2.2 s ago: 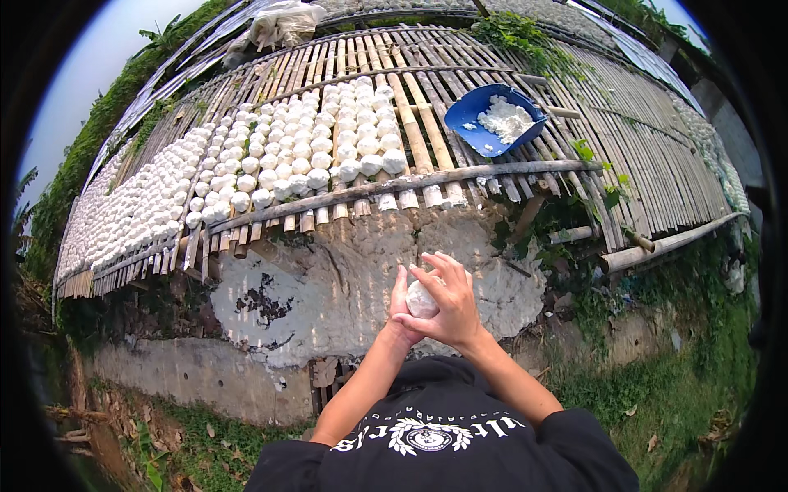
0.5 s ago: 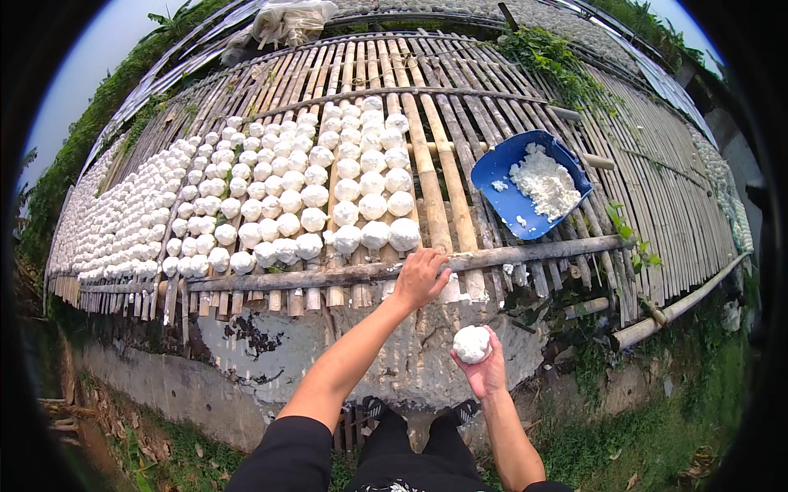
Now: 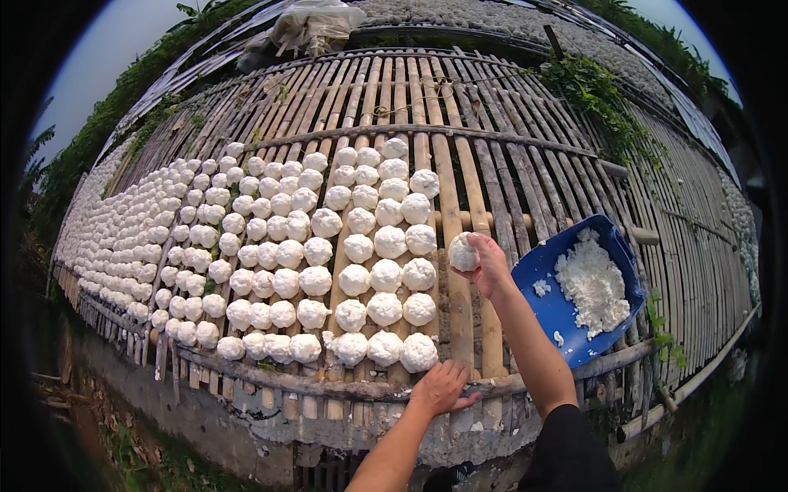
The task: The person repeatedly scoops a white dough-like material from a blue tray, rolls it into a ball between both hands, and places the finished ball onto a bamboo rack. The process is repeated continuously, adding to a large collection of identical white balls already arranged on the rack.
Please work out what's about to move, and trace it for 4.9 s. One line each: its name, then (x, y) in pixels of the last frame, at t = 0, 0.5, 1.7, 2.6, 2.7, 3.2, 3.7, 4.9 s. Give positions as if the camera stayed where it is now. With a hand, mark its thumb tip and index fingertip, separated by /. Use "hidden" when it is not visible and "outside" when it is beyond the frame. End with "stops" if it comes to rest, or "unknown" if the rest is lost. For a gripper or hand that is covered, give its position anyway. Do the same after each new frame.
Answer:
white dough ball: (464, 252) (417, 144) (425, 163) stops
white dough ball: hidden hidden hidden hidden hidden (560, 318) (560, 319) outside
left hand: (478, 394)/(459, 377) (477, 402)/(460, 387) (462, 393)/(445, 377) (461, 391)/(445, 375) (462, 391)/(445, 375) (464, 390)/(446, 373) (465, 389)/(448, 372) outside
right hand: (468, 232)/(468, 233) (409, 155)/(412, 132) (561, 309)/(570, 296) (559, 299)/(601, 299) (557, 302)/(594, 300) (539, 322)/(559, 307) (545, 320)/(561, 310) outside

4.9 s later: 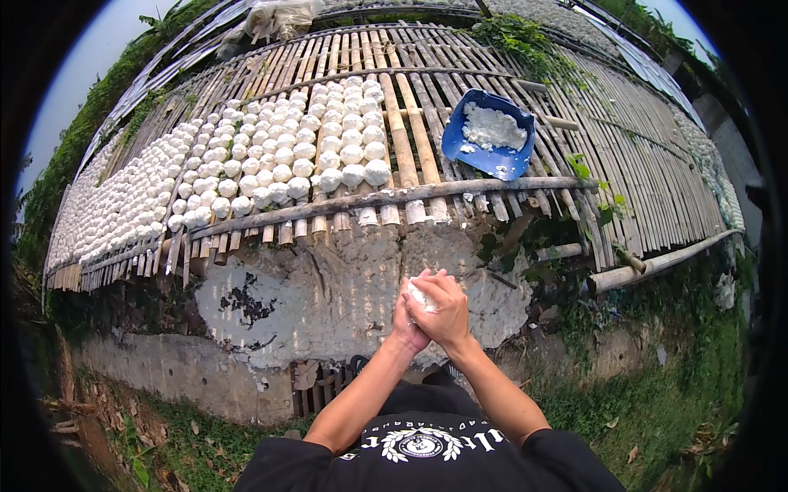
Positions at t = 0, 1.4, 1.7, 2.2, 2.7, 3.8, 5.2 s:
white dough ball: (422, 296) (404, 312) (409, 306) (405, 322) (411, 314) (415, 322) (409, 316)
left hand: (404, 277)/(432, 268) (389, 285)/(416, 279) (386, 285)/(416, 280) (400, 287)/(429, 287) (391, 287)/(419, 283) (397, 289)/(430, 287) (397, 280)/(427, 285)
right hand: (399, 301)/(411, 274) (383, 327)/(393, 294) (386, 320)/(400, 289) (387, 332)/(391, 304) (396, 320)/(403, 295) (394, 337)/(400, 309) (400, 321)/(402, 289)

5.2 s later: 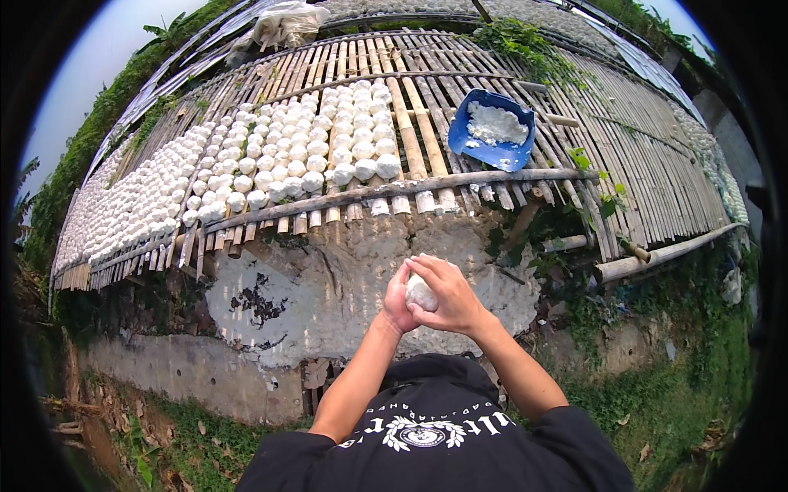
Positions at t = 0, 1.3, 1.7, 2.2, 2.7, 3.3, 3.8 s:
white dough ball: (422, 293) (427, 301) (427, 294) (421, 299) (427, 309) (422, 305) (406, 263)
left hand: (410, 261)/(438, 264) (409, 264)/(452, 267) (407, 267)/(447, 270) (413, 267)/(453, 271) (413, 268)/(454, 271) (409, 272)/(449, 275) (384, 231)/(425, 238)
right hand: (413, 296)/(415, 263) (411, 319)/(414, 278) (415, 303)/(415, 271) (411, 316)/(410, 280) (413, 319)/(417, 292) (404, 319)/(408, 297) (410, 268)/(420, 229)

